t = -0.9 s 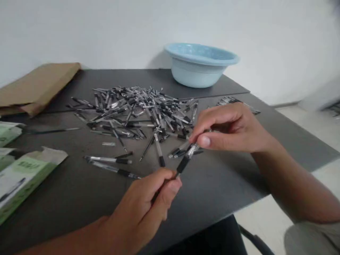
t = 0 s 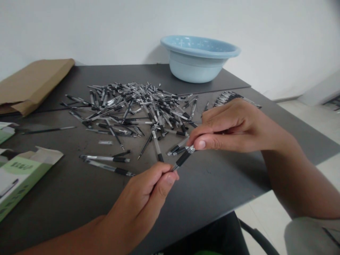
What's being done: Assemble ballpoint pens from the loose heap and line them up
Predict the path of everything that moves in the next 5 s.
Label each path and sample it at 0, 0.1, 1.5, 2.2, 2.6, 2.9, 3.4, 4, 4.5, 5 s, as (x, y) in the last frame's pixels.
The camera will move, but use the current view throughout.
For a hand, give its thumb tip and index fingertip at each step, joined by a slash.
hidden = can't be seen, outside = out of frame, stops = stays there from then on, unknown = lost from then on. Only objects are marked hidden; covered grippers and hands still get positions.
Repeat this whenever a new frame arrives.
clear ballpoint pen with black grip: (181, 159) (181, 159) (168, 160) (293, 18) (255, 83) (257, 95) (252, 99) (252, 103) (252, 103) hidden
left hand: (174, 173)/(177, 186) (173, 172)/(177, 184) (158, 174)/(166, 184) (171, 186)/(188, 184) (180, 189)/(189, 185) (185, 198)/(188, 186) (188, 202)/(188, 182) (190, 204)/(191, 184) (192, 215)/(197, 197) (199, 222)/(200, 199)
right hand: (195, 153)/(191, 151) (193, 153)/(188, 148) (179, 184)/(155, 139) (268, 39)/(259, 48) (252, 92)/(251, 88) (253, 97)/(253, 94) (248, 98)/(249, 96) (265, 86)/(264, 84) (154, 108)/(154, 107) (134, 113)/(137, 113)

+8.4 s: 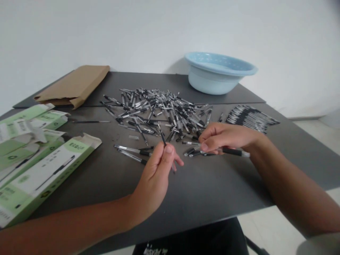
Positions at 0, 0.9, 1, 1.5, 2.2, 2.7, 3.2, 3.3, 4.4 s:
clear pen barrel with black grip: (226, 150) (190, 159) (189, 157) (190, 158) (186, 160) (184, 158) (184, 158) (184, 158) (183, 152)
thin black ink refill: (164, 141) (162, 144) (162, 144) (173, 144) (258, 86) (265, 92) (269, 92) (268, 93) (212, 127)
left hand: (169, 145)/(176, 161) (170, 148)/(173, 165) (171, 146)/(174, 162) (177, 148)/(178, 162) (174, 158)/(173, 183) (175, 159)/(171, 184) (175, 159)/(171, 184) (175, 159)/(171, 184) (173, 155)/(181, 172)
right hand: (198, 151)/(214, 155) (178, 143)/(165, 132) (174, 152)/(160, 132) (173, 154)/(170, 151) (264, 71)/(253, 88) (264, 78)/(263, 97) (274, 76)/(264, 104) (278, 78)/(261, 102) (208, 130)/(201, 125)

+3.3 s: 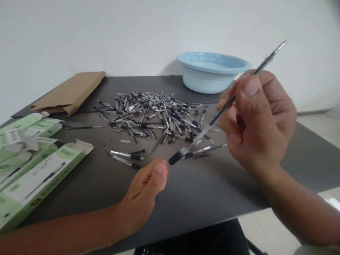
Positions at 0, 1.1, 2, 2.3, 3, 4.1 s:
clear pen barrel with black grip: (171, 161) (170, 156) (193, 188) (194, 191) (192, 186) (195, 186)
thin black ink refill: (237, 94) (187, 131) (211, 182) (211, 187) (211, 180) (211, 181)
left hand: (160, 164)/(158, 190) (158, 159)/(168, 177) (183, 204)/(189, 198) (186, 210)/(192, 200) (183, 201)/(189, 196) (184, 204)/(195, 195)
right hand: (243, 78)/(233, 103) (183, 135)/(177, 129) (173, 138)/(177, 148) (171, 142)/(176, 150) (171, 145)/(176, 152) (153, 136)/(155, 135)

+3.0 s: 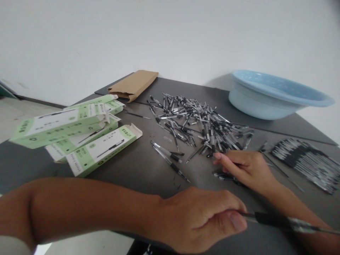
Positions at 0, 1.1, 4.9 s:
right hand: (217, 158)/(217, 167) (194, 142)/(193, 141) (181, 105)/(178, 104)

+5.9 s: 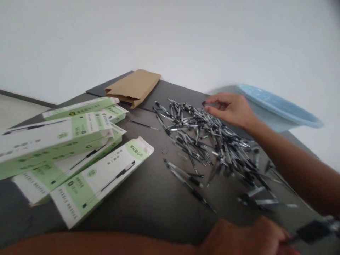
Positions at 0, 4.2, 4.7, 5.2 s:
clear pen barrel with black grip: hidden (280, 229) (270, 235) (262, 227)
clear pen cap with black clip: (206, 104) hidden (295, 247) (286, 244)
right hand: (205, 109)/(202, 106) (225, 112)/(222, 119) (335, 192)/(304, 181) (322, 194)/(298, 184)

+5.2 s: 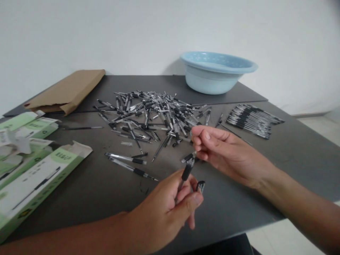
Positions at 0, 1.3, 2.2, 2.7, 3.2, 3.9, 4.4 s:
clear pen cap with black clip: (200, 186) (202, 187) (201, 185) (199, 180) (199, 178) (198, 181) (200, 183)
silver cone pen tip: (194, 133) (200, 153) (195, 162) (190, 157) (191, 152) (192, 150) (202, 151)
left hand: (201, 193)/(184, 201) (204, 192)/(195, 200) (201, 189)/(192, 199) (202, 186)/(185, 196) (203, 186)/(189, 194) (200, 188)/(185, 193) (201, 188)/(186, 196)
right hand: (200, 134)/(191, 133) (203, 146)/(195, 154) (192, 161)/(193, 163) (189, 158)/(182, 157) (180, 165)/(179, 164) (195, 164)/(172, 143) (189, 165)/(179, 160)

